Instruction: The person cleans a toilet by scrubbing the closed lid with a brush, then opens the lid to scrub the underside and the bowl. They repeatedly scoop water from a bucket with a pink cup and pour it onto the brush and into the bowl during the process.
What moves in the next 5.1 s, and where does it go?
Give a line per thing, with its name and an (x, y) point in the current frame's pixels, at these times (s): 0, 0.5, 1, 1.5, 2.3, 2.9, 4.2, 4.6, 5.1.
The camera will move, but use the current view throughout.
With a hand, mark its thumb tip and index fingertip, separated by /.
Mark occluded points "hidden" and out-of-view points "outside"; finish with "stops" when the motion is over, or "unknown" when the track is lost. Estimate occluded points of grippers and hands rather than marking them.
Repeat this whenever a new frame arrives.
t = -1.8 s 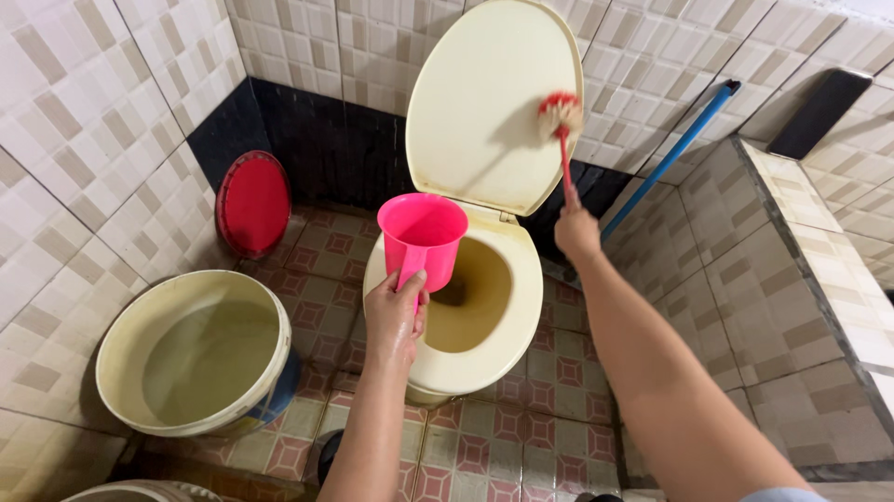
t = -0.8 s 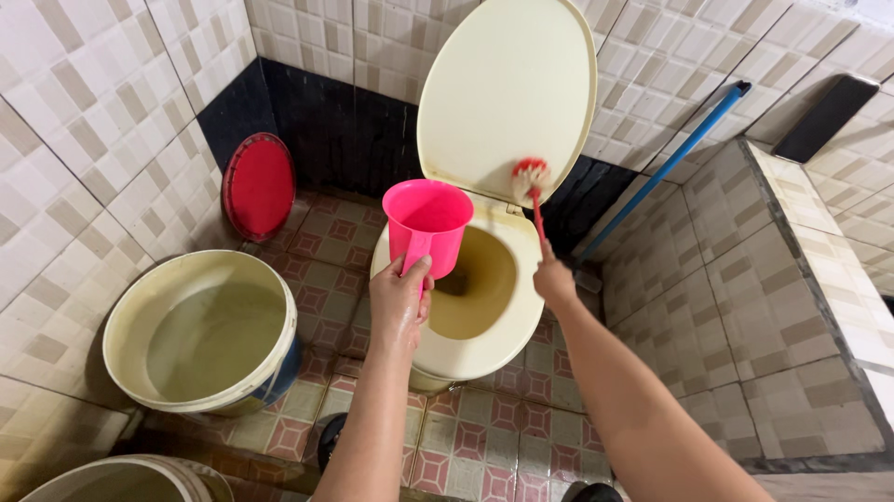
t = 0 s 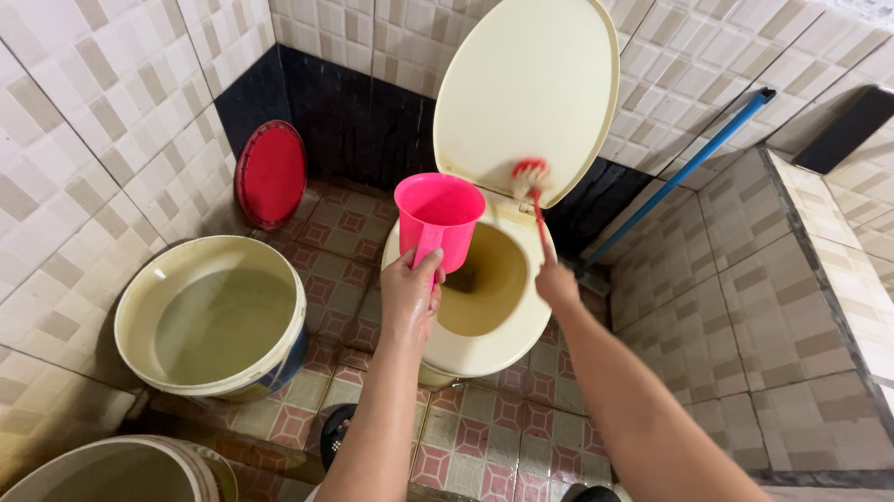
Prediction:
pink plastic cup with handle: (439, 222) (428, 218) (419, 217) (417, 217) (404, 214) (399, 211) (411, 218) stops
red toilet brush with white bristles: (535, 195) (567, 87) (515, 179) (506, 146) (491, 148) (507, 59) (513, 166) (586, 100) (544, 173)
left hand: (438, 251)/(443, 258) (431, 248)/(436, 248) (425, 248)/(430, 250) (423, 248)/(427, 251) (412, 244)/(416, 243) (408, 243)/(413, 240) (416, 248)/(421, 249) stops
right hand: (541, 265)/(549, 238) (569, 171)/(575, 146) (532, 248)/(537, 221) (524, 223)/(526, 194) (521, 220)/(519, 193) (522, 146)/(526, 112) (561, 237)/(551, 203) (610, 183)/(612, 156) (601, 237)/(591, 204)

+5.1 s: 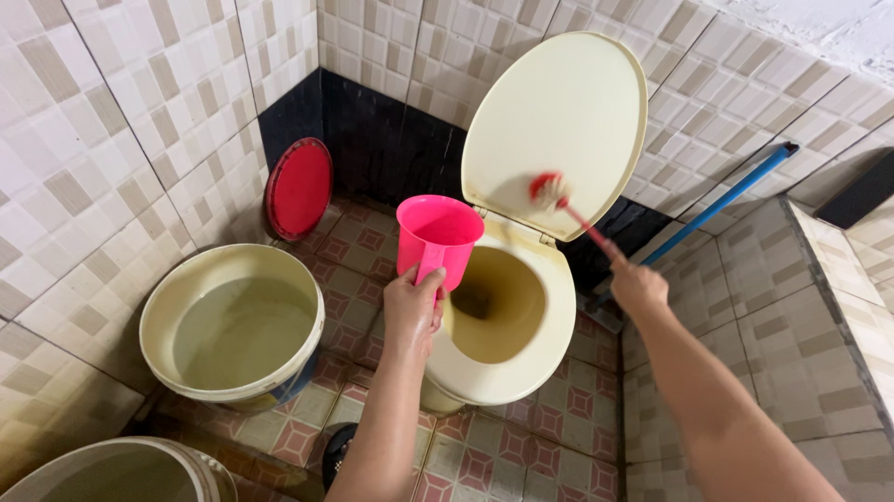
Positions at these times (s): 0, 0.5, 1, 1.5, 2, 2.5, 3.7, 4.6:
pink plastic cup with handle: (439, 241) (444, 243) (440, 244) (431, 247) (379, 253) (488, 41) (469, 282) (422, 259)
red toilet brush with white bristles: (564, 205) (570, 235) (633, 133) (553, 240) (544, 274) (593, 291) (490, 349) (518, 322)
left hand: (442, 271)/(447, 270) (447, 273)/(452, 276) (446, 272)/(451, 273) (430, 279)/(433, 281) (393, 245)/(390, 255) (533, 68)/(514, 66) (453, 323)/(451, 319) (415, 297)/(409, 293)
right hand: (618, 272)/(610, 239) (597, 304)/(600, 274) (642, 212)/(651, 188) (557, 290)/(555, 286) (561, 357)/(558, 333) (595, 385)/(595, 357) (504, 414)/(495, 400) (524, 397)/(523, 380)

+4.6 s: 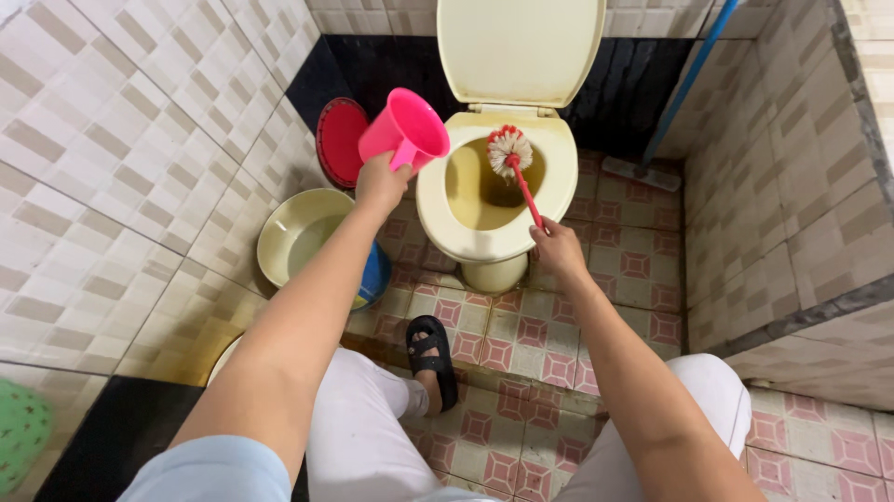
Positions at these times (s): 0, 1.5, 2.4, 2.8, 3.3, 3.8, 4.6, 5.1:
pink plastic cup with handle: (404, 132) (337, 163) (344, 162) stops
red toilet brush with white bristles: (515, 166) (480, 187) (454, 120) (438, 147) (467, 117) (472, 98) (442, 119) (549, 105)
left hand: (407, 165)/(405, 164) (363, 190)/(368, 185) (367, 184)/(374, 182) stops
right hand: (533, 227)/(537, 216) (508, 207)/(509, 210) (510, 160)/(494, 138) (496, 187)/(485, 167) (511, 168)/(504, 146) (509, 145)/(503, 123) (490, 166)/(480, 142) (566, 168)/(565, 135)

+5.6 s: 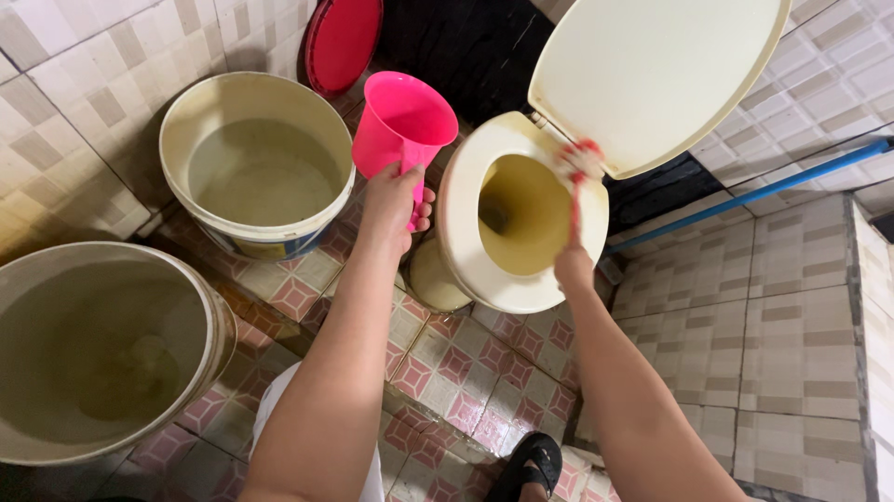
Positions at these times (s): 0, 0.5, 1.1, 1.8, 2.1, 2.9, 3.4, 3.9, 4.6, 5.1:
pink plastic cup with handle: (402, 127) (400, 130) (405, 135) (406, 136) (404, 133) (412, 138) (416, 136) (411, 147) (406, 142) (402, 142)
red toilet brush with white bristles: (577, 180) (550, 168) (578, 260) (599, 253) (610, 213) (602, 240) (603, 233) (580, 295) (526, 309) (479, 262)
right hand: (564, 247)/(572, 217) (548, 239)/(555, 215) (561, 336)/(575, 312) (566, 322)/(582, 303) (590, 271)/(603, 256) (573, 313)/(590, 295) (578, 299)/(594, 280) (553, 380)/(575, 354) (507, 416)/(529, 380) (479, 376)/(498, 333)

